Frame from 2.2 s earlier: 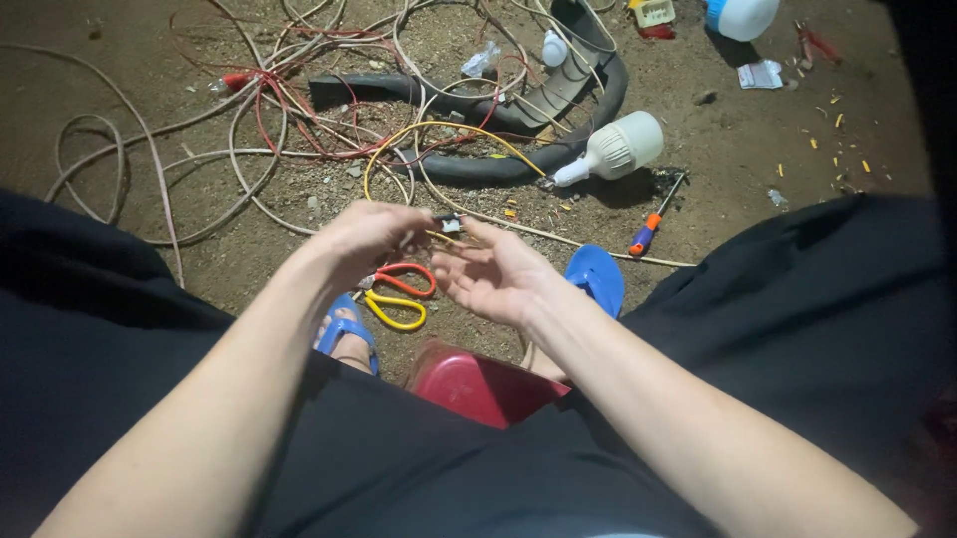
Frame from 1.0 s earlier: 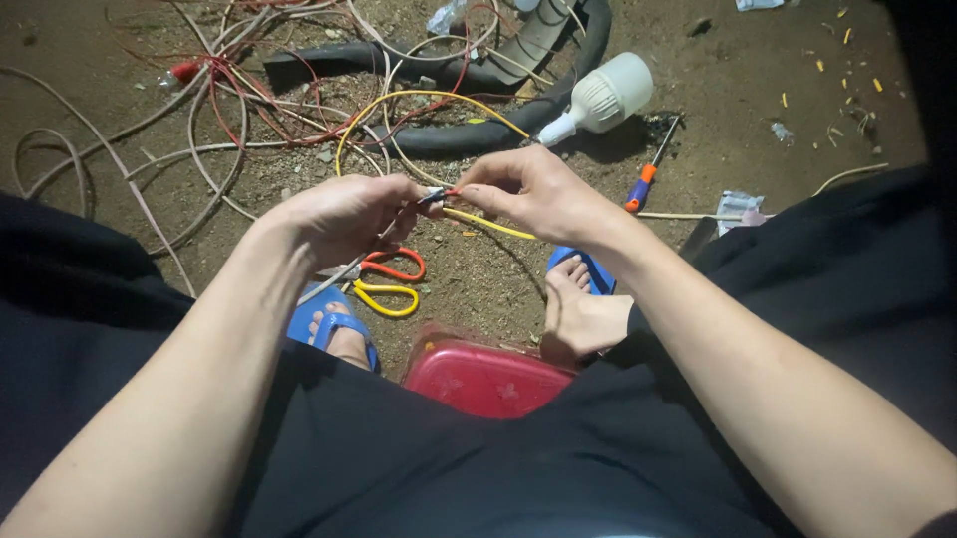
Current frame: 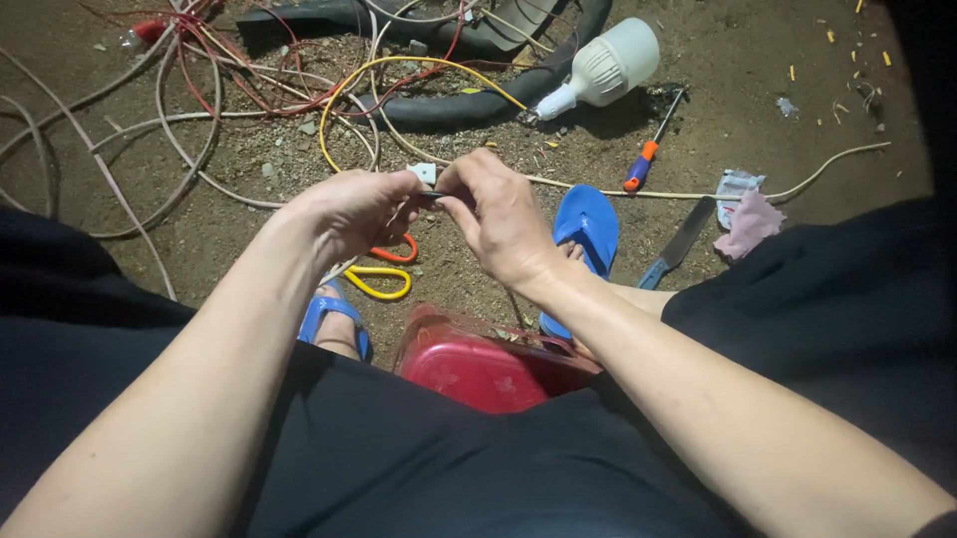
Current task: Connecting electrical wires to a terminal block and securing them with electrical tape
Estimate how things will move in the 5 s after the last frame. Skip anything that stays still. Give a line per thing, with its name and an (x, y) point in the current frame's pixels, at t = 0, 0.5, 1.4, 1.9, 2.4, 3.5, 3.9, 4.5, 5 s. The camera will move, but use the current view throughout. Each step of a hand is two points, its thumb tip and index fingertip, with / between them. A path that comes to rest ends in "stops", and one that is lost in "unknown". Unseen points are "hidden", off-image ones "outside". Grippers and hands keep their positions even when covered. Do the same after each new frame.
spliced yellow and grey cable: (431, 196) (433, 212) (435, 214) (433, 208) (427, 200) (422, 184) (430, 164) (428, 184) (434, 198)
left hand: (421, 196)/(414, 198) (432, 209)/(419, 221) (418, 212)/(412, 234) (427, 211)/(412, 228) (409, 195)/(404, 210) (396, 185)/(393, 194) (414, 178)/(410, 164) (397, 195)/(406, 208) (386, 211)/(397, 216)
right hand: (444, 202)/(442, 190) (453, 218)/(452, 210) (458, 222)/(456, 216) (446, 215)/(450, 221) (444, 212)/(448, 205) (462, 200)/(446, 185) (469, 183)/(446, 173) (464, 188)/(455, 189) (465, 202)/(462, 208)

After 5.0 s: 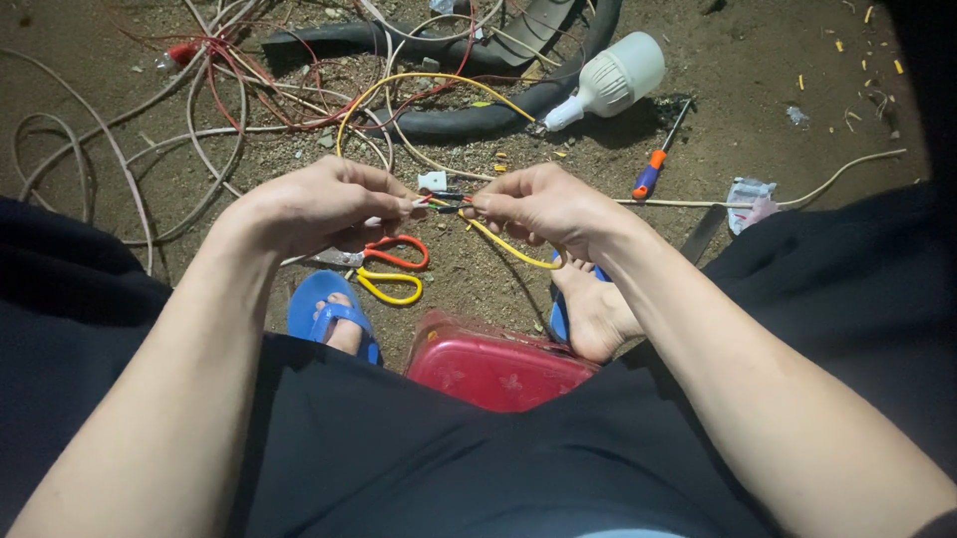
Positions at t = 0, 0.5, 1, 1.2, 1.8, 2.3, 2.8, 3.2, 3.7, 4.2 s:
spliced yellow and grey cable: (447, 202) (445, 212) (442, 220) (443, 222) (455, 227) (453, 206) stops
left hand: (400, 214)/(411, 218) (413, 207)/(420, 214) (425, 213)/(424, 228) (427, 217)/(425, 227) (425, 218)/(429, 229) (413, 203)/(405, 221) (415, 206)/(398, 221) (422, 209)/(414, 224) (421, 208)/(410, 221) (425, 201)/(433, 203)
right hand: (478, 206)/(475, 211) (456, 205)/(458, 204) (452, 218)/(453, 221) (447, 217)/(450, 217) (452, 218)/(456, 220) (476, 210)/(479, 210) (469, 202)/(468, 201) (453, 206)/(448, 205) (469, 199)/(466, 210) (471, 211)/(468, 213)

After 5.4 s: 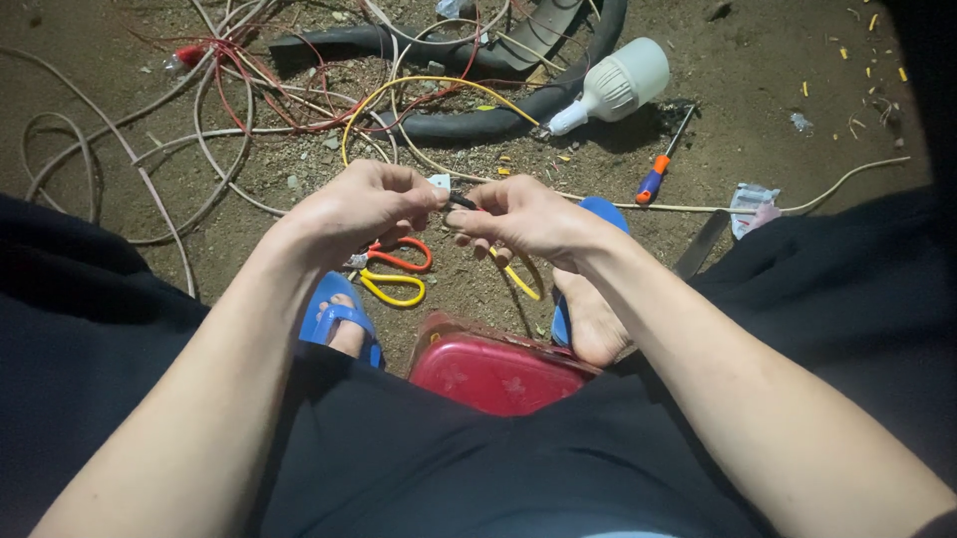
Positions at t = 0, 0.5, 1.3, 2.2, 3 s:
left hand: (441, 204)/(436, 214) (445, 196)/(437, 204) (454, 209)/(447, 220) (447, 222)/(443, 218) (447, 230)/(444, 222)
right hand: (454, 224)/(458, 228) (464, 213)/(462, 209) (477, 199)/(471, 190) (469, 207)/(463, 197) (461, 222)/(459, 201)

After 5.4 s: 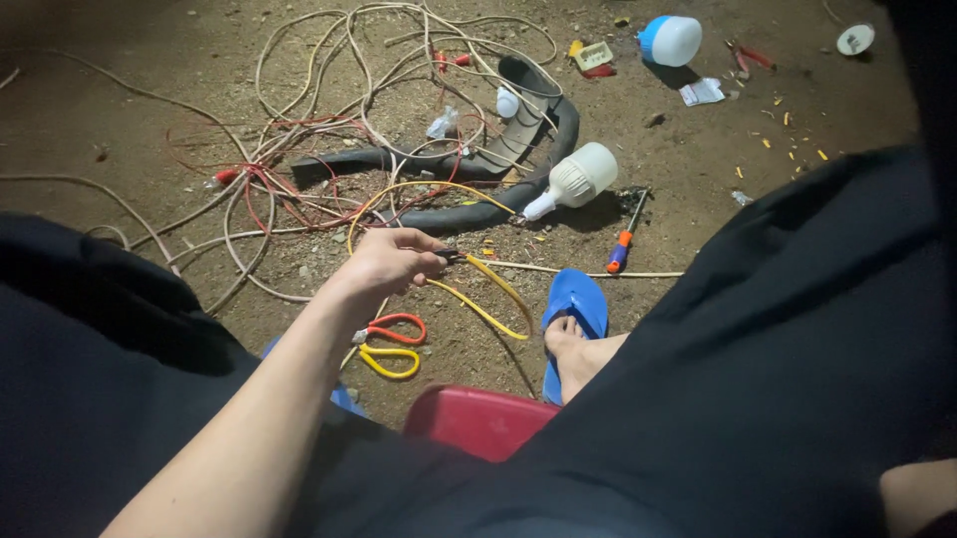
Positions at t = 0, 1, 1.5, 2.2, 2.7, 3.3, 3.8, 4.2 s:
spliced yellow and grey cable: (447, 256) (437, 248) (436, 246) (463, 247) (439, 262) (442, 230) (462, 258) (466, 252)
left hand: (437, 269)/(442, 251) (427, 263)/(428, 245) (420, 262)/(420, 244) (335, 289)/(340, 282) (242, 248)/(238, 241) (288, 186)/(273, 150) (349, 276)/(336, 254) (387, 290)/(366, 267)
right hand: (713, 31)/outside (538, 64)/(516, 26) (469, 262)/(464, 237) (494, 261)/(488, 266) (464, 277)/(463, 284) (453, 262)/(444, 269) (485, 272)/(480, 283) (493, 265)/(490, 274)

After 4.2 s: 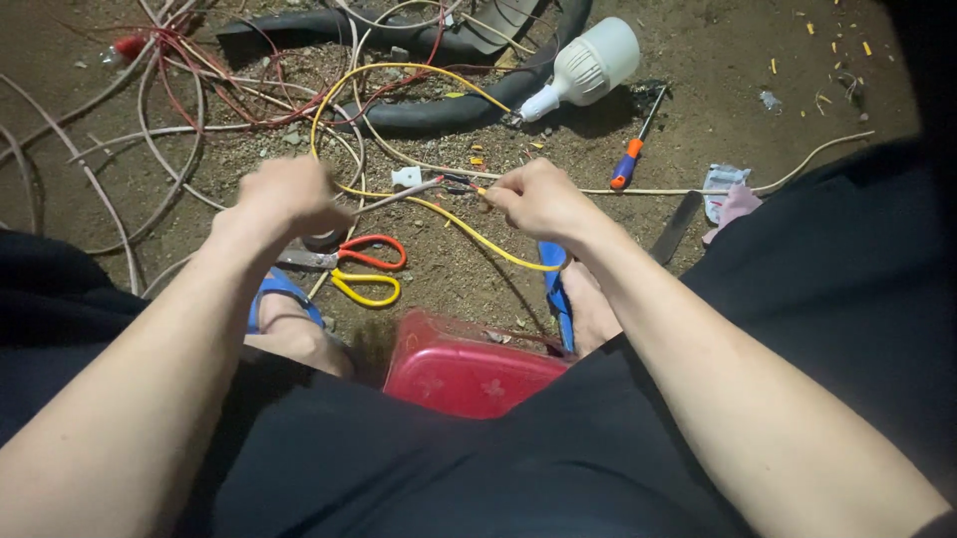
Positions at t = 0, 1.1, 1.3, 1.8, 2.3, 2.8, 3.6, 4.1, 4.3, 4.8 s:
spliced yellow and grey cable: (458, 184) (444, 211) (444, 215) (441, 227) (434, 215) (439, 216) (436, 217) stops
left hand: (366, 226)/(342, 198) (434, 218)/(437, 217) (435, 220)/(436, 222) (432, 222)/(427, 227) (424, 224)/(424, 222) (426, 232)/(425, 224) (422, 232)/(424, 220) (426, 238)/(425, 229) (429, 240)/(429, 228) (396, 237)/(402, 235)
right hand: (489, 200)/(485, 210) (455, 217)/(452, 205) (454, 218)/(451, 211) (451, 224)/(442, 216) (447, 224)/(441, 211) (449, 232)/(449, 228) (452, 232)/(452, 224) (449, 231)/(450, 222) (451, 232)/(450, 224) (457, 232)/(456, 228)

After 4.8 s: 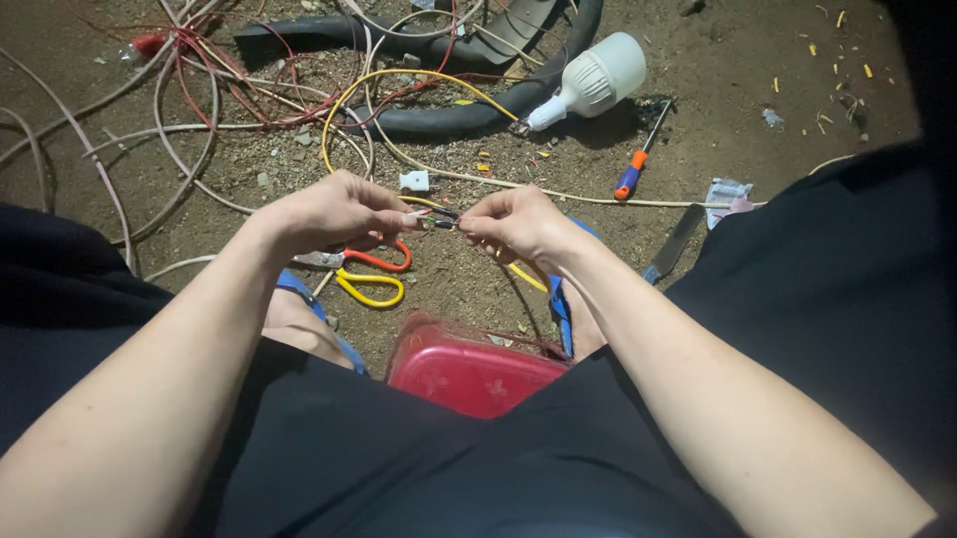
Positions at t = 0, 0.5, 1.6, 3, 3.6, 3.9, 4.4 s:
spliced yellow and grey cable: (444, 218) (443, 223) (465, 225) (489, 215) (496, 220) (483, 209) (488, 236)
black electrical tape roll: hidden hidden (291, 194) (401, 122) (438, 178) (432, 175) (449, 175)
left hand: (406, 229)/(411, 227) (411, 232)/(415, 230) (270, 202)/(251, 209) (393, 143)/(393, 151) (438, 190)/(429, 207) (422, 178)/(426, 197) (443, 193)/(442, 217)
right hand: (466, 227)/(465, 223) (461, 241)/(456, 227) (465, 241)/(463, 233) (507, 215)/(501, 184) (518, 228)/(499, 181) (520, 223)/(491, 188) (443, 202)/(459, 188)

